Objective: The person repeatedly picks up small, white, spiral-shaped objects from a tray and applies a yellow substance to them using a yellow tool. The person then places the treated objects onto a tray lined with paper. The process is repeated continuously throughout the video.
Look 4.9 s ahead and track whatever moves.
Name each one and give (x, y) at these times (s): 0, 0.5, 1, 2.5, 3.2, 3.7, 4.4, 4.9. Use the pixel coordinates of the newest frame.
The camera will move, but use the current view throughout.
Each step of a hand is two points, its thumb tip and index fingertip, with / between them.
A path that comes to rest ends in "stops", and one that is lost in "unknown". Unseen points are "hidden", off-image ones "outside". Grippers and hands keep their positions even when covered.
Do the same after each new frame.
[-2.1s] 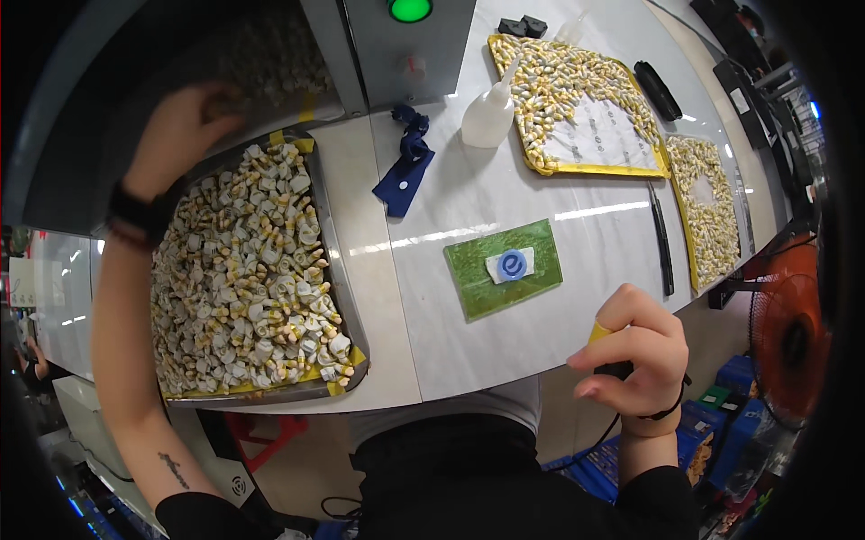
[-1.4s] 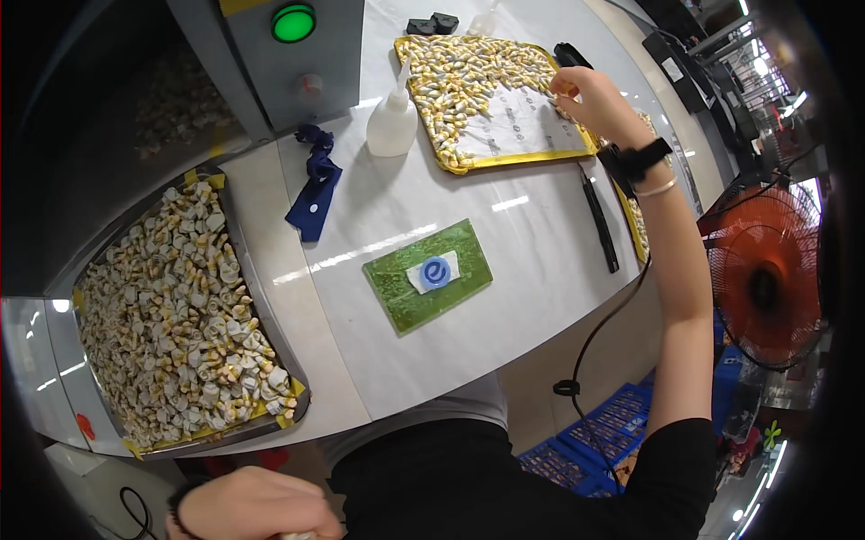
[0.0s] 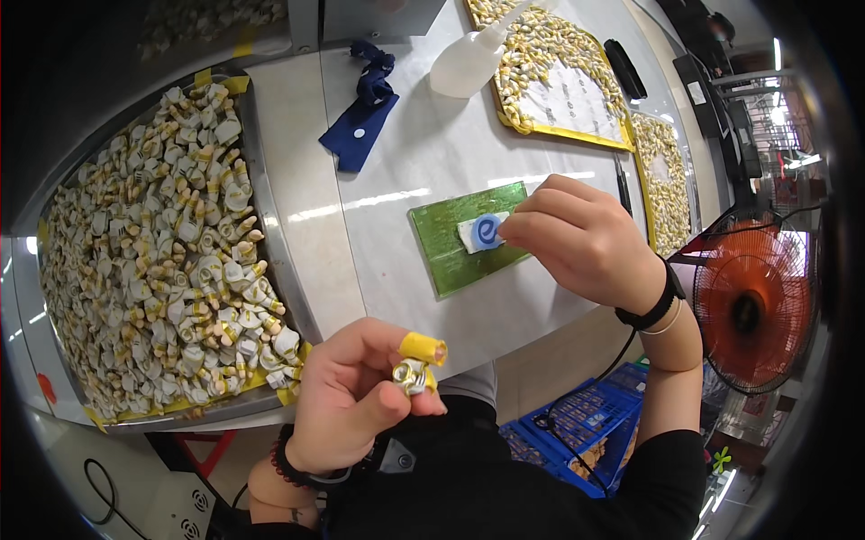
small white figurine torso: (411, 377) (426, 376) (468, 392) (478, 416) (443, 435) (438, 440) (432, 444) (433, 427)
tiny white and yellow figurine arm: (508, 256) (496, 302) (475, 370) (508, 423) (467, 446) (464, 453) (462, 456) (468, 435)
left hand: (391, 409)/(427, 349) (397, 374)/(439, 354) (436, 354)/(480, 384) (502, 438)/(480, 381) (466, 464)/(450, 404) (462, 467)/(450, 408) (465, 479)/(426, 417) (466, 461)/(415, 403)
right hand: (529, 241)/(520, 230) (534, 251)/(522, 237) (502, 342)/(497, 345) (539, 415)/(533, 404) (673, 177)/(675, 170) (675, 147)/(670, 142) (523, 248)/(522, 239) (529, 262)/(532, 259)

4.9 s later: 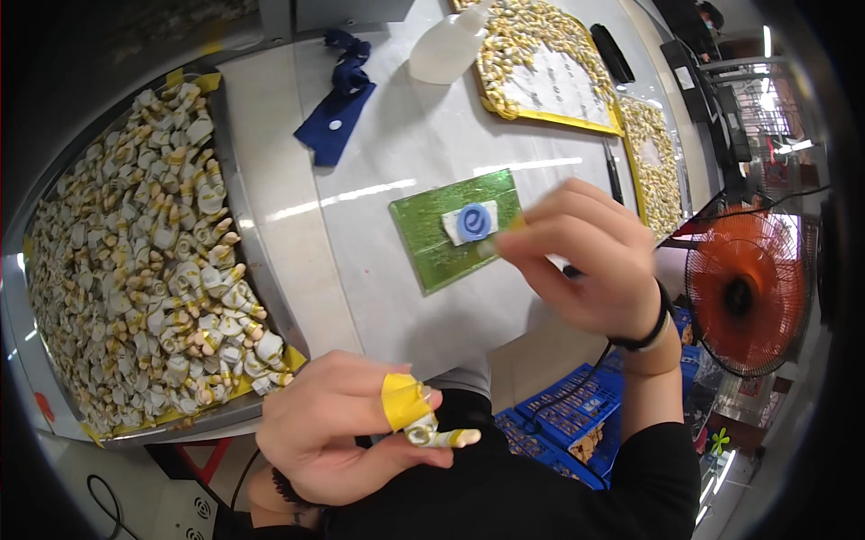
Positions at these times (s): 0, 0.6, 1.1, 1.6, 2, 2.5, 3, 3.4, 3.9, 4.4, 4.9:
small white figurine torso: (422, 431) (452, 438) (458, 449) (440, 407) (464, 431) (469, 438) (483, 437) (355, 484) hidden hidden hidden
tiny white and yellow figurine arm: (459, 437) (489, 442) (496, 452) (430, 431) (487, 457) (493, 462) (505, 460) (374, 504) hidden hidden hidden
tiny white and yellow figurine arm: (489, 246) (473, 420) (478, 427) (458, 432) (474, 439) (483, 445) (496, 443) (372, 487) hidden hidden hidden
left hand: (459, 464)/(401, 407) (475, 447)/(454, 408) (479, 448)/(459, 416) (463, 440)/(440, 378) (466, 453)/(456, 423) (465, 455)/(464, 429) (479, 456)/(473, 431) (347, 479)/(318, 458) (100, 84)/(101, 49) unknown
right hand: (516, 252)/(518, 249) (484, 405)/(496, 398) (486, 418)/(498, 408) (495, 426)/(509, 406) (489, 457)/(497, 426) (496, 465)/(495, 436) (505, 457)/(501, 435) (531, 455)/(530, 402) (562, 410)/(591, 362) (669, 181)/(680, 178) (593, 91)/(593, 84)

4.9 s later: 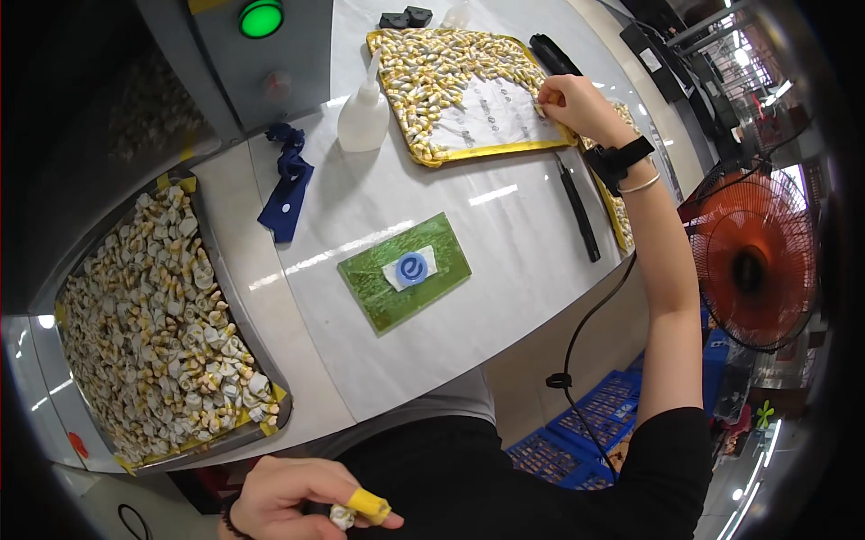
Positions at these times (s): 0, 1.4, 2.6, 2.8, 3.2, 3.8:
small white figurine torso: (343, 516) (370, 413) (406, 435) (408, 440) (413, 437) (350, 438)
left hand: outside/(372, 516) (353, 429)/(375, 397) (378, 411)/(416, 430) (381, 415)/(421, 431) (395, 421)/(427, 426) (330, 444)/(353, 416)
right hand: (542, 104)/(543, 97) (449, 278)/(435, 271) (419, 408)/(402, 394) (417, 408)/(403, 406) (432, 411)/(417, 408) (573, 232)/(579, 216)

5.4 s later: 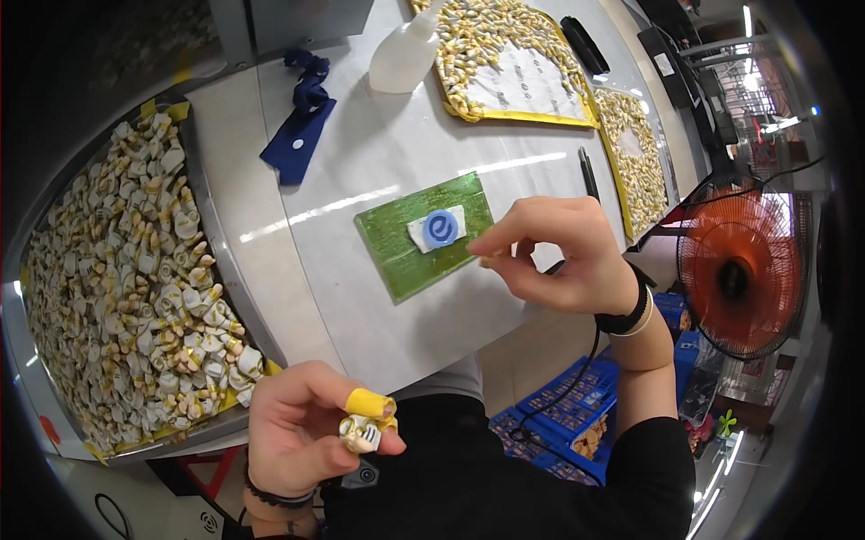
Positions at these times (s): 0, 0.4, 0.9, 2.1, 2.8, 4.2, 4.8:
small white figurine torso: (359, 435) (352, 437) (361, 419) (412, 452) (389, 424) (433, 442) (429, 436)
tiny white and yellow figurine arm: (351, 435) (343, 436) (359, 422) (446, 462) (366, 442) (456, 464) (455, 459)
tiny white and yellow figurine arm: (484, 258) (452, 238) hidden (421, 439) (397, 451) (440, 445) (438, 440)
left hand: (342, 464)/(363, 402) (331, 463)/(354, 401) (342, 440)/(362, 386) (432, 459)/(408, 434) (396, 446)/(390, 391) (442, 460)/(435, 438) (444, 454)/(440, 435)
right hand: (502, 255)/(485, 250) (473, 238)/(463, 227) (476, 236)/(460, 230) (432, 433)/(444, 431) (452, 444)/(451, 429) (464, 465)/(457, 440) (455, 471)/(461, 436)

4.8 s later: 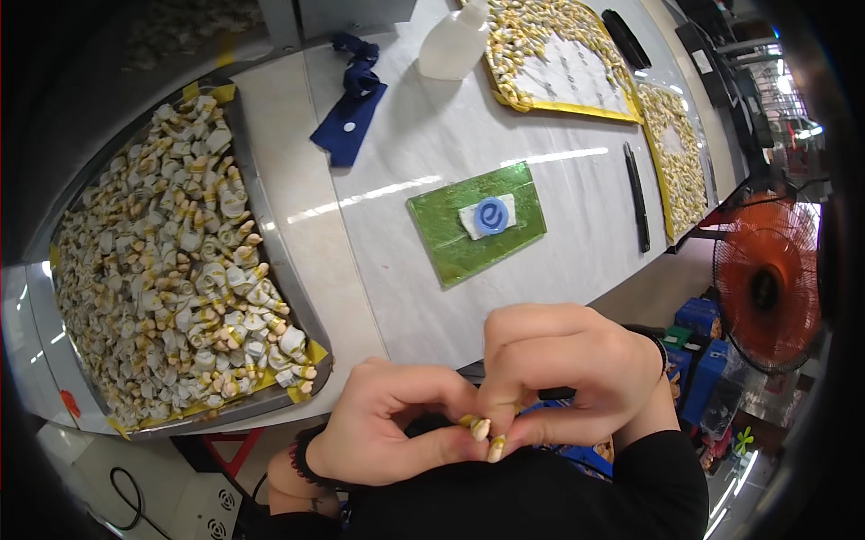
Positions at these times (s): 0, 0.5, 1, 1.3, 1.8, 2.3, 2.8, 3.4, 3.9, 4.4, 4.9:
small white figurine torso: hidden hidden hidden hidden (406, 476) (429, 415) (429, 398) (477, 387) (485, 394) (492, 401) (491, 402)
tiny white and yellow figurine arm: hidden hidden hidden hidden (595, 112) (518, 229) (509, 274) (484, 369) (495, 385) (505, 400) (515, 414)
left hand: (486, 443)/(483, 424) (112, 284)/(103, 229) (152, 66)/(143, 41) (97, 174)/(109, 190) (430, 504)/(444, 450) (447, 452)/(441, 385) (407, 421)/(434, 373) (439, 351)/(482, 381) (451, 352)/(493, 393) (469, 370)/(495, 394) (511, 435)/(496, 377)
right hand: (495, 461)/(506, 425) (563, 405)/(571, 360) (620, 324)/(636, 303) (651, 104)/(656, 97) (609, 112)/(600, 102) (541, 233)/(535, 221) (535, 232)/(517, 220) (533, 351)/(513, 347) (506, 360)/(503, 358) (515, 368)/(514, 363) (536, 413)/(535, 412)

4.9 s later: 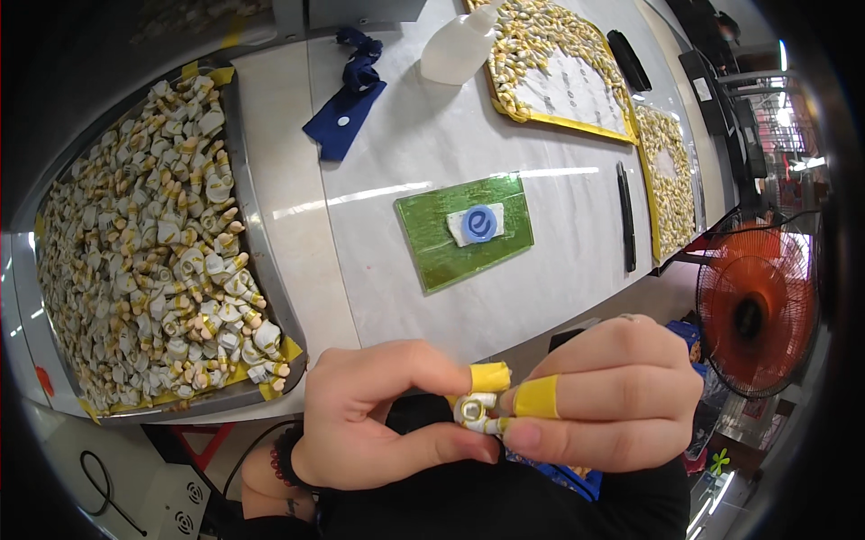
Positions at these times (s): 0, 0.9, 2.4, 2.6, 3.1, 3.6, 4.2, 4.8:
small white figurine torso: (473, 412) (456, 481) (422, 479) (421, 473) (386, 455) (400, 421) (438, 434) (448, 440)
tiny white and yellow figurine arm: (499, 425) (468, 493) (444, 500) (445, 494) (409, 477) (431, 440) (471, 446) (481, 452)
tiny white and yellow figurine arm: hidden hidden (576, 218) (575, 222) (497, 233) (488, 298) (463, 419) (474, 423)
left hand: (492, 446)/(479, 386) (469, 517)/(467, 464) (435, 511)/(439, 464) (427, 500)/(428, 449) (400, 495)/(386, 419) (436, 468)/(382, 386) (465, 452)/(455, 412) (471, 447)/(455, 406)
right hand: (521, 425)/(520, 423) (655, 155)/(654, 147) (589, 228)/(590, 215) (582, 234)/(582, 222) (518, 238)/(511, 225) (514, 242)/(507, 234) (489, 412)/(490, 407) (494, 420)/(500, 411)

